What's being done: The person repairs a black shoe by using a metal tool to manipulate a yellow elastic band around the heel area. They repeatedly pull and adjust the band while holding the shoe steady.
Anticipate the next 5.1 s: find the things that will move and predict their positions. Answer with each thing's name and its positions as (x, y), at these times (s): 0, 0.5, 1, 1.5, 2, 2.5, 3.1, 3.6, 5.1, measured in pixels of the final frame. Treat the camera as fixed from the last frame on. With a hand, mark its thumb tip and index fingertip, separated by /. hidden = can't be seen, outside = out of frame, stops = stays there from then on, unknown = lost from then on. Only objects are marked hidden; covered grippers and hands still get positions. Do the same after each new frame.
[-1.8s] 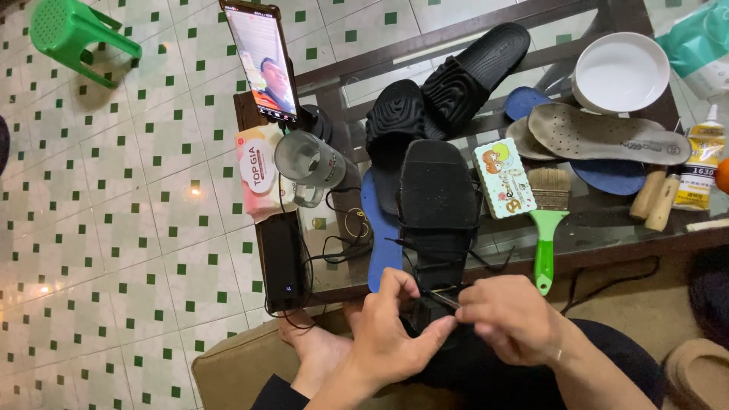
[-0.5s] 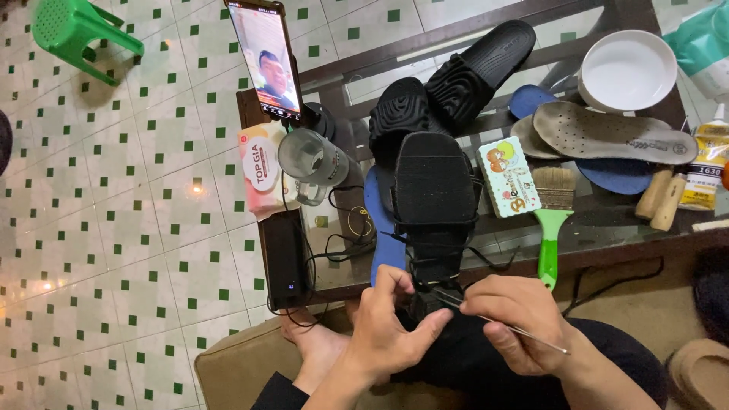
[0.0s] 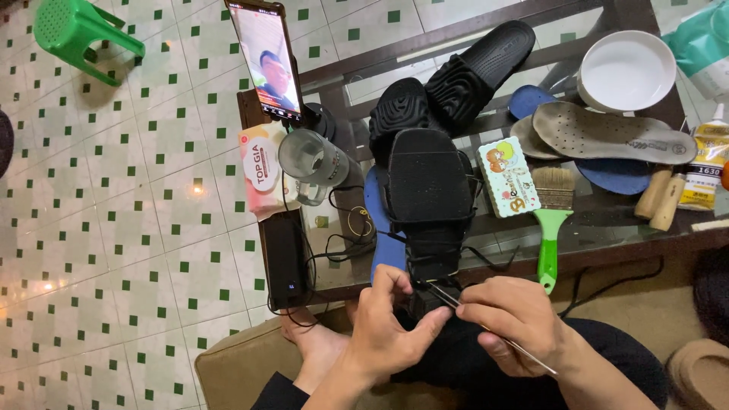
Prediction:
black heeled sandal wrapped with cord and elastic band: (432, 220) (434, 222) (432, 223) (432, 223) (435, 225) (432, 223) (436, 222) (440, 227) (452, 240)
metal tweezers: (493, 328) (498, 279) (523, 300) (505, 310) (503, 282) (535, 322) (512, 313) (504, 299) (515, 343)
left hand: (441, 313)/(407, 295) (443, 311)/(408, 294) (439, 314)/(404, 294) (439, 313)/(403, 295) (443, 312)/(407, 293) (441, 311)/(405, 293) (444, 313)/(406, 294) (445, 310)/(411, 294) (450, 332)/(410, 326)
right hand: (475, 334)/(462, 314) (497, 273)/(475, 280) (515, 302)/(486, 299) (504, 318)/(473, 312) (505, 278)/(480, 286) (529, 329)/(496, 317) (520, 318)/(474, 312) (512, 293)/(481, 300) (505, 364)/(486, 344)

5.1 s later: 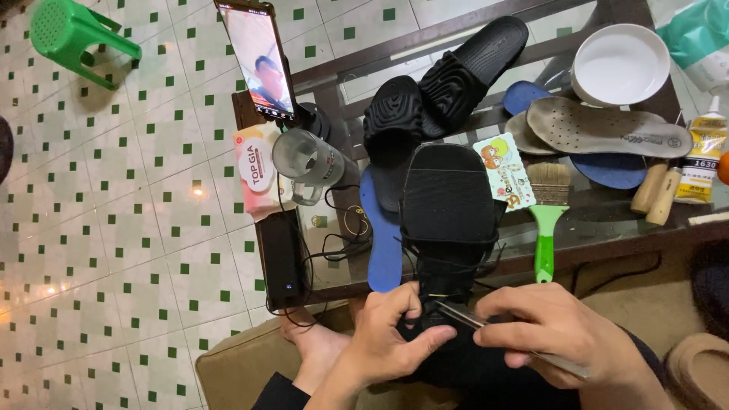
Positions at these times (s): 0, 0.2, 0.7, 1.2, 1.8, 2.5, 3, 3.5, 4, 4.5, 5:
black heeled sandal wrapped with cord and elastic band: (448, 238) (446, 238) (443, 236) (436, 232) (438, 233) (433, 232) (427, 232) (467, 245) (499, 218) (511, 210) (512, 208)
metal tweezers: (511, 341) (506, 337) (500, 348) (536, 357) (525, 345) (528, 320) (591, 307) (514, 280) (541, 253) (550, 248) (549, 249)
left hand: (447, 331)/(407, 325) (446, 331)/(405, 328) (445, 328)/(405, 328) (444, 324)/(413, 309) (445, 328)/(437, 321) (442, 333)/(431, 323) (432, 327)/(404, 288) (402, 356)/(378, 310) (262, 307)/(251, 301) (274, 318)/(271, 301) (275, 311)/(280, 305)
right hand: (501, 362)/(483, 342) (494, 353)/(477, 335) (495, 351)/(477, 366) (534, 379)/(504, 353) (514, 366)/(492, 339) (540, 313)/(509, 320) (598, 308)/(570, 306) (480, 291)/(488, 305) (508, 269)/(496, 267) (516, 263)/(507, 259) (515, 261)/(516, 272)

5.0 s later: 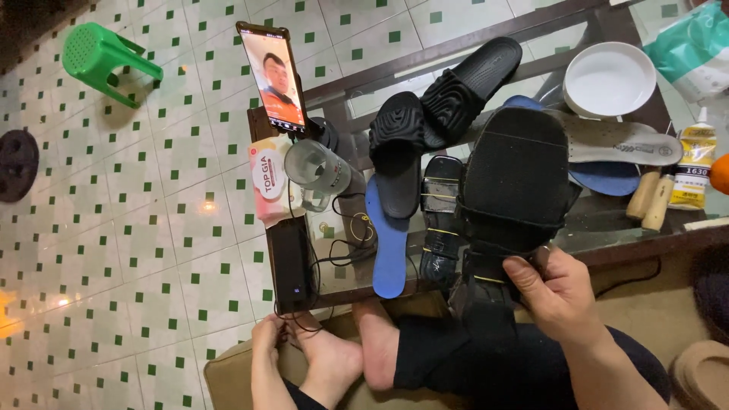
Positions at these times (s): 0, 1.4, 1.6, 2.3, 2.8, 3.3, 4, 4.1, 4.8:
black heeled sandal wrapped with cord and elastic band: (509, 216) (524, 198) (525, 199) (524, 196) (529, 195) (532, 195) (525, 193) (528, 194) (523, 200)
metal tweezers: (544, 255) (557, 241) (558, 240) (558, 234) (564, 233) (565, 229) (557, 225) (559, 226) (553, 230)
left hand: (280, 321)/(286, 315) (275, 311)/(276, 309) (275, 313)/(274, 308) (278, 328)/(282, 317) (275, 331)/(271, 315) (269, 326)/(269, 317) (276, 330)/(269, 319) (273, 330)/(267, 320) (262, 319)/(281, 317)
right hand: (512, 267)/(514, 278) (524, 251)/(513, 250) (525, 250)/(515, 245) (524, 243)/(518, 238) (529, 243)/(519, 237) (534, 241)/(521, 234) (530, 238)/(517, 234) (530, 238)/(519, 234) (526, 228)/(533, 260)

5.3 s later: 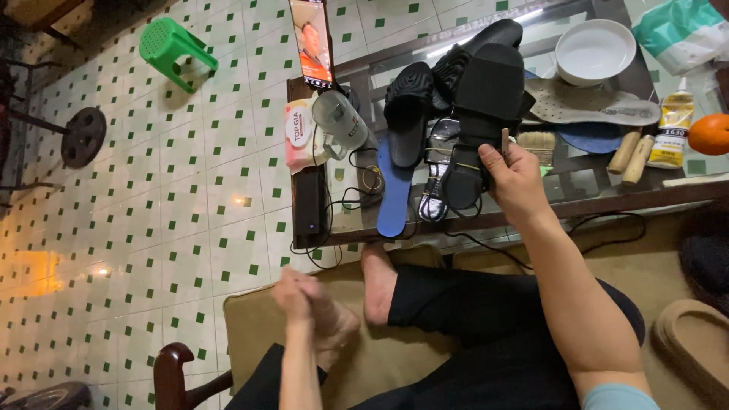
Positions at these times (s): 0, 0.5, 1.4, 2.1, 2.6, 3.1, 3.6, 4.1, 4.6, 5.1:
black heeled sandal wrapped with cord and elastic band: (483, 123) (469, 139) (437, 101) (469, 96) (458, 112) (487, 114) (451, 117) (450, 115) (447, 107) (447, 103)
metal tweezers: (505, 143) (493, 158) (469, 117) (505, 123) (493, 128) (519, 138) (554, 161) (526, 145) (521, 146) (510, 138)
left hand: (284, 265)/(309, 277) (525, 361)/(503, 370) (511, 334)/(521, 330) (398, 155)/(393, 138) (427, 143)/(466, 139) (455, 145)/(490, 150) (429, 138)/(472, 138) (431, 133)/(465, 124) (430, 126)/(467, 117) (429, 121)/(465, 113)
right hand: (480, 140)/(484, 164) (474, 168)/(474, 179) (449, 133)/(451, 146) (477, 132)/(474, 149) (467, 135)/(465, 157) (480, 148)/(513, 161) (532, 152)/(512, 161) (523, 143)/(507, 146) (542, 129)/(508, 145) (530, 122)/(504, 136)

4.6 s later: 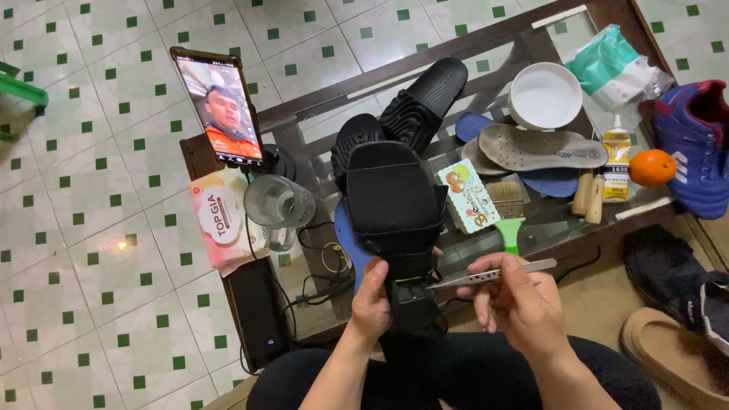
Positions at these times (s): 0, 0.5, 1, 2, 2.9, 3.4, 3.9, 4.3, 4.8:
black heeled sandal wrapped with cord and elastic band: (399, 233) (396, 224) (385, 221) (395, 230) (398, 233) (387, 223) (390, 227) (397, 230) (396, 230)
metal tweezers: (492, 274) (479, 267) (493, 323) (491, 267) (482, 284) (480, 359) (506, 270) (482, 267) (478, 264)
left hand: (384, 264)/(425, 243) (381, 254)/(421, 235) (373, 248)/(411, 226) (381, 259)/(417, 240) (383, 259)/(419, 242) (374, 249)/(415, 232) (378, 254)/(414, 234) (383, 256)/(415, 240) (383, 258)/(417, 242)
right hand: (513, 258)/(474, 267) (499, 249)/(470, 260) (489, 325)/(465, 324) (522, 248)/(478, 257) (502, 266)/(473, 279) (479, 351)/(471, 377) (530, 257)/(492, 263) (512, 247)/(474, 259) (507, 242)/(471, 256)

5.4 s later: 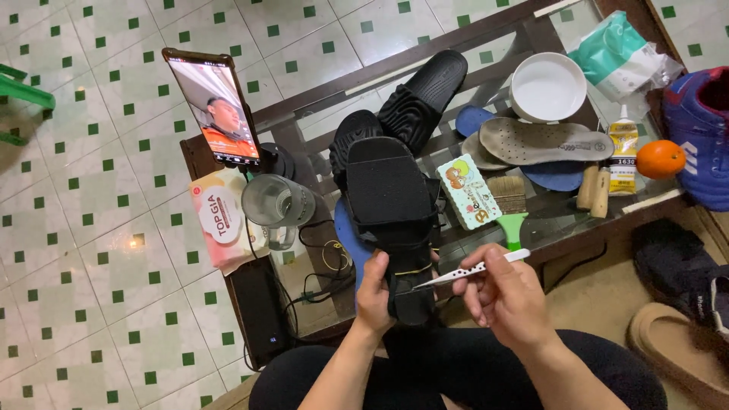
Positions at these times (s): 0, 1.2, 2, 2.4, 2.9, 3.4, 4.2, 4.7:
metal tweezers: (472, 270) (521, 288) (506, 289) (497, 277) (485, 271) (503, 284) (478, 269) (478, 271)
left hand: (382, 255)/(417, 242) (393, 267)/(428, 250) (391, 266)/(428, 252) (394, 267)/(429, 252) (392, 268)/(426, 251) (393, 266)/(428, 253) (389, 266)/(423, 249) (392, 271)/(425, 246)
right hand: (496, 250)/(468, 264) (531, 290)/(491, 286) (495, 281)/(462, 288) (506, 265)/(461, 273) (477, 261)/(456, 279) (494, 277)/(464, 282) (477, 260)/(452, 270) (478, 258)/(456, 276)

